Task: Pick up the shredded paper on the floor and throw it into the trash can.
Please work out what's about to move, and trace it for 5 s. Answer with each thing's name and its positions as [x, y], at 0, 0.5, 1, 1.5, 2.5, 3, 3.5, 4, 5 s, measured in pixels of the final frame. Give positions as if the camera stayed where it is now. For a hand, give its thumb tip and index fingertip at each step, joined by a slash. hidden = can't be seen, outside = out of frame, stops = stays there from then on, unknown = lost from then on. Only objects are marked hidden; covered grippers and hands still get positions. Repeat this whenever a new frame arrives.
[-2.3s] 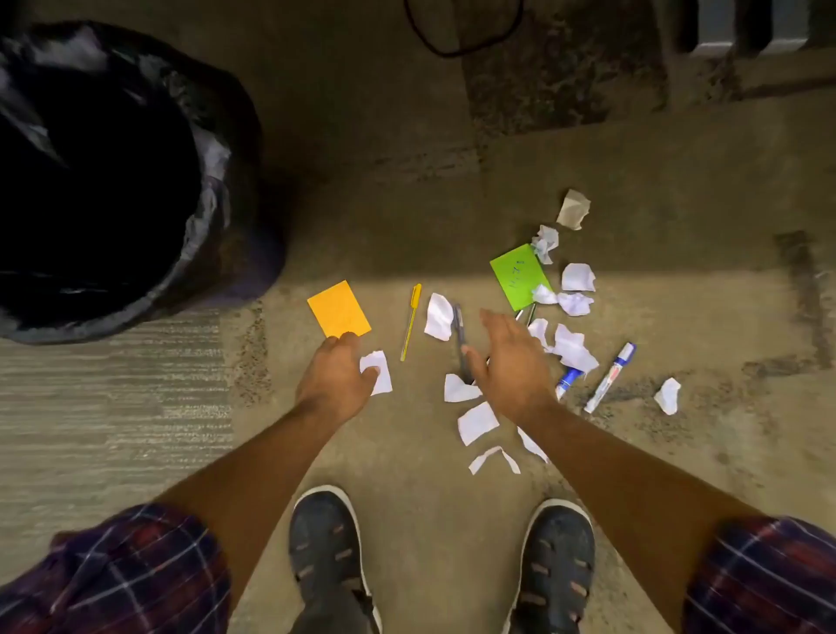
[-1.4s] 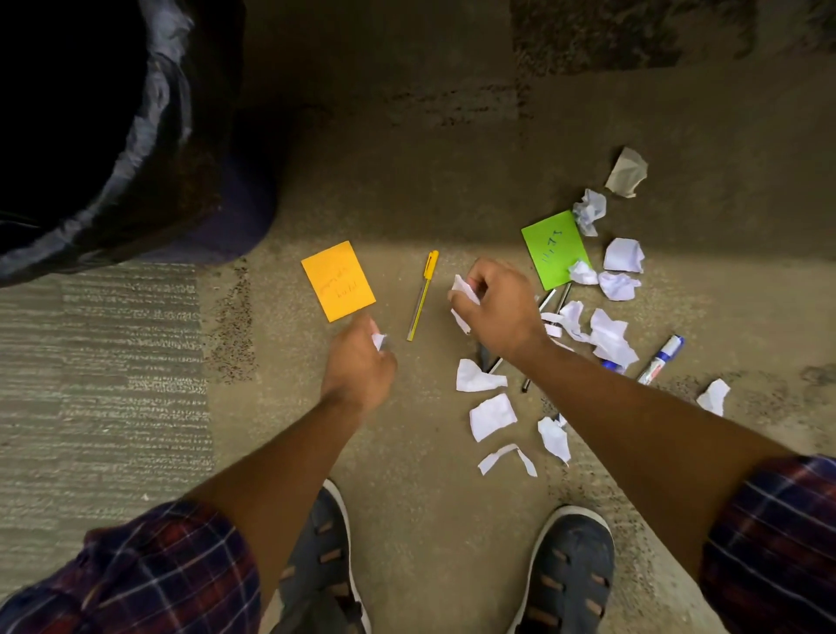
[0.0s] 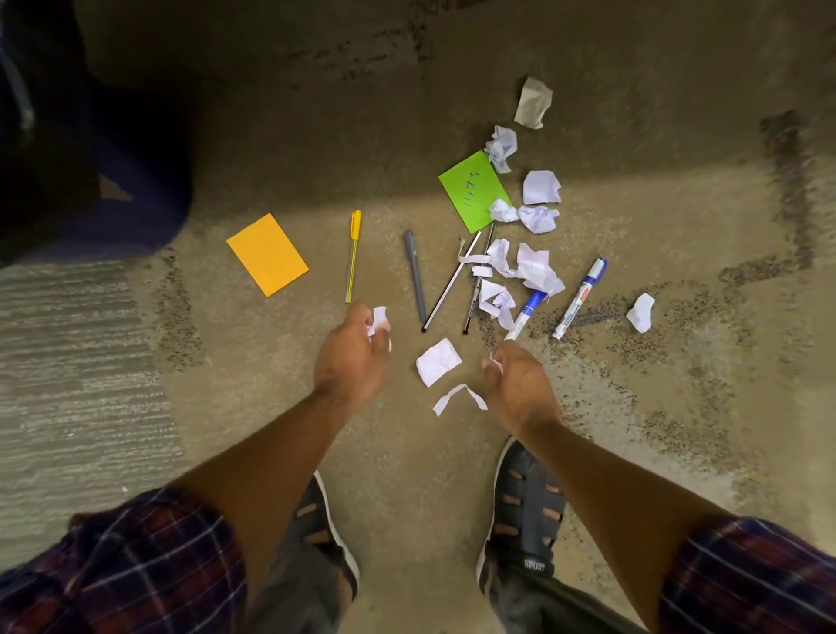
white paper scrap: [375, 323] [246, 289] outside outside hidden hidden hidden hidden hidden
white paper scrap: [495, 362] [331, 267] outside hidden hidden hidden hidden hidden hidden
white paper scrap: [379, 319] [230, 304] outside hidden hidden hidden hidden hidden hidden
white paper scrap: [495, 362] [342, 274] outside hidden hidden hidden hidden hidden hidden
square white paper scrap: [438, 362] [438, 362] [438, 362] [438, 362] [438, 362] [449, 355] [424, 357] [379, 347] [160, 302]
thin white paper strip: [460, 395] [460, 395] [460, 395] [460, 395] [460, 395] [460, 395] [460, 395] [472, 401] [180, 325]
crumpled white paper scrap: [538, 269] [538, 269] [538, 269] [538, 269] [538, 269] [517, 255] [502, 251] [512, 250] [222, 122]
left hand: [380, 321]/[372, 333] [235, 281]/[253, 256] outside outside [427, 368]/[417, 338] [451, 372]/[439, 346] [416, 365]/[424, 360] [455, 395]/[455, 385] [135, 262]/[135, 244]
right hand: [492, 356]/[498, 361] [350, 239]/[349, 225] outside outside [534, 302]/[552, 237] [496, 286]/[502, 246] [510, 271]/[497, 261] [525, 260]/[515, 256] [182, 98]/[187, 65]

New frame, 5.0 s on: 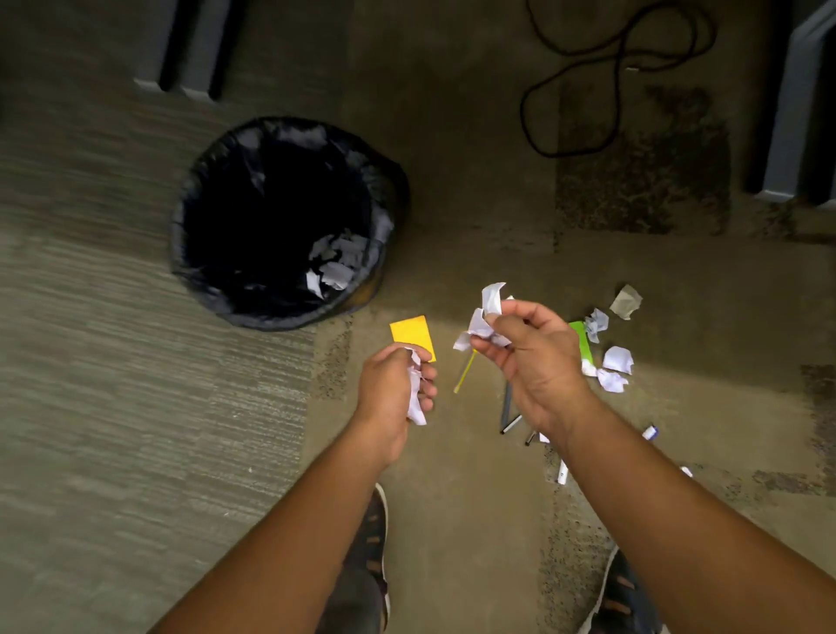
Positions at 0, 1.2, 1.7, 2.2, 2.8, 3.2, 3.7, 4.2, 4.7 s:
square white paper scrap: [415, 386] [287, 270] hidden hidden hidden hidden hidden hidden hidden
crumpled white paper scrap: [486, 320] [302, 265] hidden hidden hidden hidden hidden hidden hidden
crumpled white paper scrap: [686, 471] [686, 471] [686, 471] [691, 474] [697, 477] [708, 463] hidden hidden hidden
crumpled white paper scrap: [597, 324] [597, 324] [597, 324] [597, 324] [597, 324] [597, 324] [597, 324] [604, 324] [646, 327]
beige paper scrap: [626, 302] [626, 302] [626, 302] [626, 302] [626, 302] [626, 302] [626, 302] [626, 302] [640, 319]
small crumpled white paper scrap: [589, 369] [589, 369] [589, 369] [589, 369] [589, 369] [589, 369] [589, 369] [591, 379] [572, 376]
left hand: [410, 361]/[422, 358] [252, 264]/[255, 253] [431, 285]/[431, 271] [632, 395]/[624, 370] [594, 341]/[584, 318] [599, 329]/[585, 323] [595, 335]/[603, 336] [583, 378]/[588, 374] [622, 383]/[601, 368]
right hand: [482, 315]/[494, 308] [327, 255]/[322, 222] [539, 304]/[548, 281] [756, 445]/[758, 413] [683, 467]/[710, 465] [700, 463]/[703, 454] [685, 343]/[672, 340] [601, 334]/[611, 302] [647, 331]/[634, 332]

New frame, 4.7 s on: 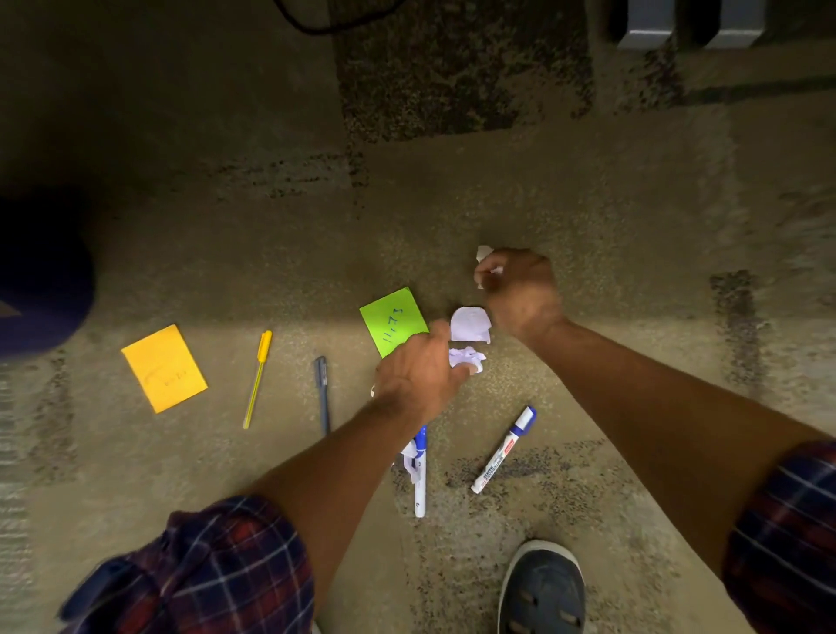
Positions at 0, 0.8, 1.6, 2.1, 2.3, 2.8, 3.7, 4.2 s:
crumpled white paper scrap: [495, 269] [296, 356] outside hidden hidden hidden hidden hidden
beige paper scrap: [486, 259] [277, 289] outside hidden hidden hidden hidden hidden
small crumpled white paper scrap: [367, 382] [141, 448] outside hidden hidden hidden hidden hidden
crumpled white paper scrap: [466, 358] [157, 438] outside hidden hidden hidden hidden hidden
folded white paper scrap: [410, 457] [410, 457] [410, 457] [410, 457] [410, 457] [410, 457] [357, 452] hidden
left hand: [472, 360]/[444, 342] [146, 415]/[123, 391] outside outside outside [371, 463]/[351, 464] [339, 443]/[338, 445] [425, 449]/[396, 482]
right hand: [494, 277]/[479, 281] [250, 328]/[242, 273] outside outside outside [455, 314]/[474, 290] [460, 338]/[465, 342] [385, 425]/[394, 392]

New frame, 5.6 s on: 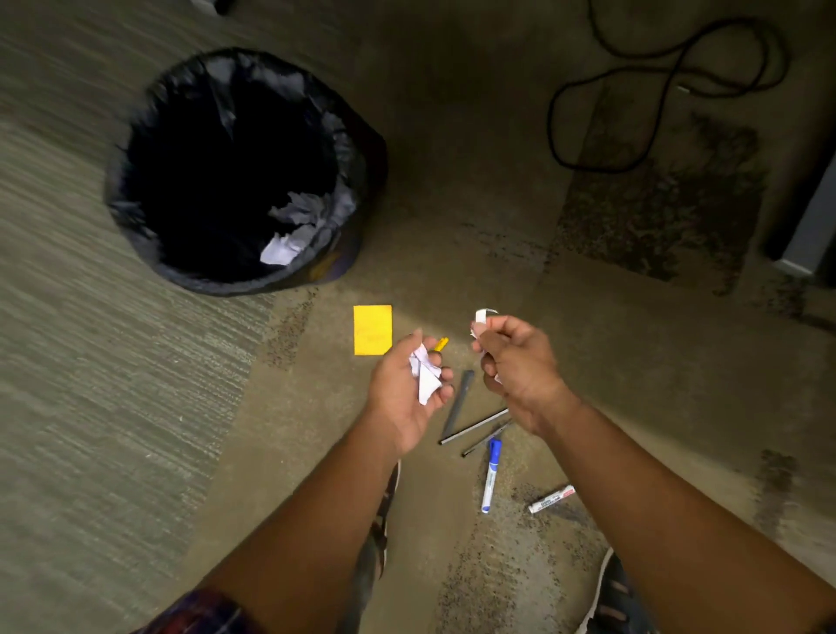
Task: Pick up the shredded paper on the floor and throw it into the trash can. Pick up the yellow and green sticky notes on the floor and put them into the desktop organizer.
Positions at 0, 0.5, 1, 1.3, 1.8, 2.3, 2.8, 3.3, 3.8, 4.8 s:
white paper scrap: [491, 353] [286, 204] hidden hidden hidden hidden hidden hidden hidden hidden
folded white paper scrap: [426, 374] [247, 240] [237, 231] hidden hidden hidden hidden hidden hidden hidden
curled white paper strip: [483, 319] [298, 177] hidden hidden hidden hidden hidden hidden hidden hidden
yellow sticky note pad: [372, 329] [372, 329] [372, 329] [372, 329] [372, 329] [372, 329] [381, 348] [381, 364] [453, 342] hidden
green sticky note pad: [529, 379] [529, 379] [529, 379] [529, 379] [529, 379] [529, 379] [530, 390] [540, 389] [579, 370] hidden
left hand: [427, 340]/[436, 346] [219, 217]/[240, 213] [169, 210]/[202, 223] [212, 201]/[232, 195] [380, 317]/[384, 303] [385, 352]/[372, 304] [377, 339]/[374, 327] [374, 360]/[363, 340] [430, 342]/[426, 334] unknown
right hand: [475, 329]/[477, 334] [288, 183]/[274, 188] [302, 171]/[286, 172] [352, 191]/[354, 199] [539, 335]/[550, 328] [527, 393]/[534, 353] [535, 379]/[548, 364] [546, 378]/[549, 369] [607, 363]/[607, 363] unknown

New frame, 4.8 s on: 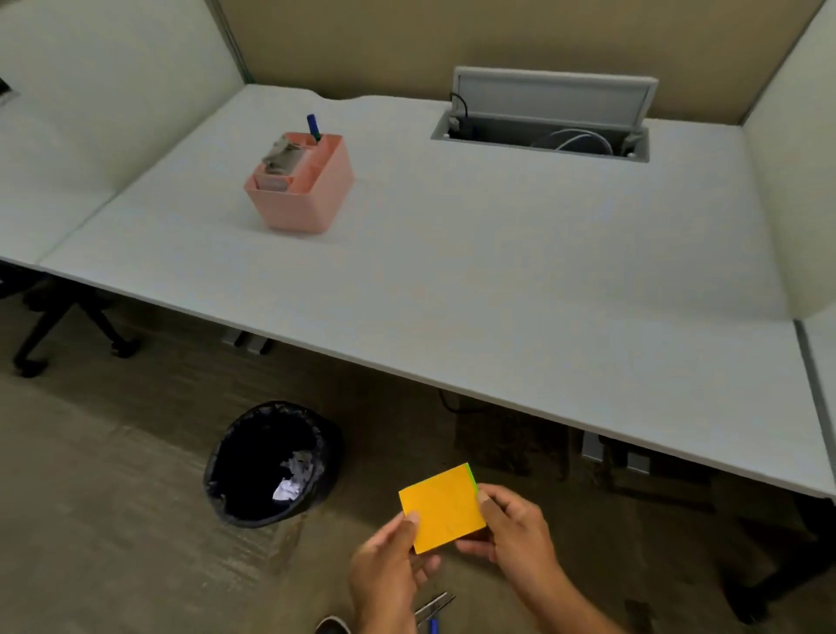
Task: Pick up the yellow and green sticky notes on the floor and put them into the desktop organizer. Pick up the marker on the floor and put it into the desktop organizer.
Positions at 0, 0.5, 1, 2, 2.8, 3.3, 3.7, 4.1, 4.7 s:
yellow sticky note pad: [441, 509] [317, 501] [167, 370] [244, 127] [266, 183] stops
green sticky note pad: [472, 480] [325, 470] [148, 321] hidden [265, 175] [277, 179] stops
left hand: [417, 520]/[414, 521] [287, 517]/[287, 517] [130, 386]/[142, 377] [221, 110]/[222, 108] [250, 168]/[252, 177] [238, 173]/[238, 165] [215, 223]/[214, 193] [222, 349]/[235, 294] [349, 579]/[356, 514]
right hand: [479, 497]/[463, 496] [336, 482]/[319, 478] [170, 329]/[185, 319] [254, 98]/[256, 101] [265, 178]/[280, 177] [279, 184]/[295, 168] [250, 229]/[282, 183] [240, 374]/[299, 324] outside

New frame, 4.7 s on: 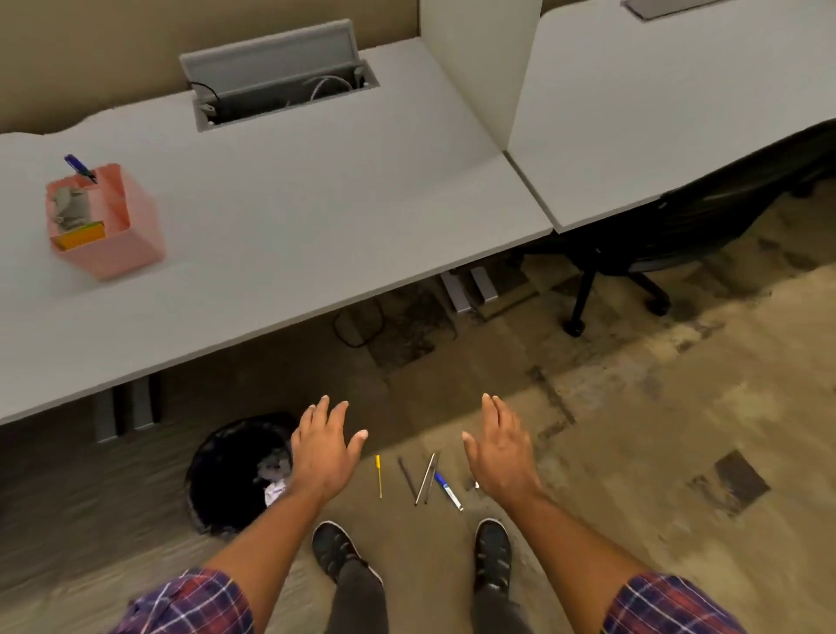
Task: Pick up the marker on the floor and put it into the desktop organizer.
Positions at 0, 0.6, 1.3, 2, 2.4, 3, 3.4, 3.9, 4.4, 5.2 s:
white marker with blue cap: [448, 492] [448, 492] [448, 490] [448, 461] [444, 427] [363, 367] [234, 337] [74, 264] [3, 134] [46, 147]
white marker with blue and white cap: [475, 485] [475, 485] [481, 465] [461, 457] [453, 423] [375, 365] [258, 336] [100, 265] [32, 140] [68, 151]
left hand: [368, 430]/[346, 404] [439, 476]/[427, 473] [462, 485]/[450, 497] [456, 464]/[455, 468] [449, 442]/[455, 433] [371, 379]/[376, 370] [247, 346]/[254, 343] [102, 281]/[113, 278] [18, 157]/[27, 150] [29, 191]/[27, 188]
right hand: [470, 434]/[492, 400] [499, 476]/[508, 467] [478, 464]/[490, 464] [461, 456]/[462, 456] [448, 427]/[453, 428] [371, 369]/[370, 365] [252, 342]/[250, 333] [65, 240]/[66, 225] [5, 111]/outside [55, 151]/[43, 142]

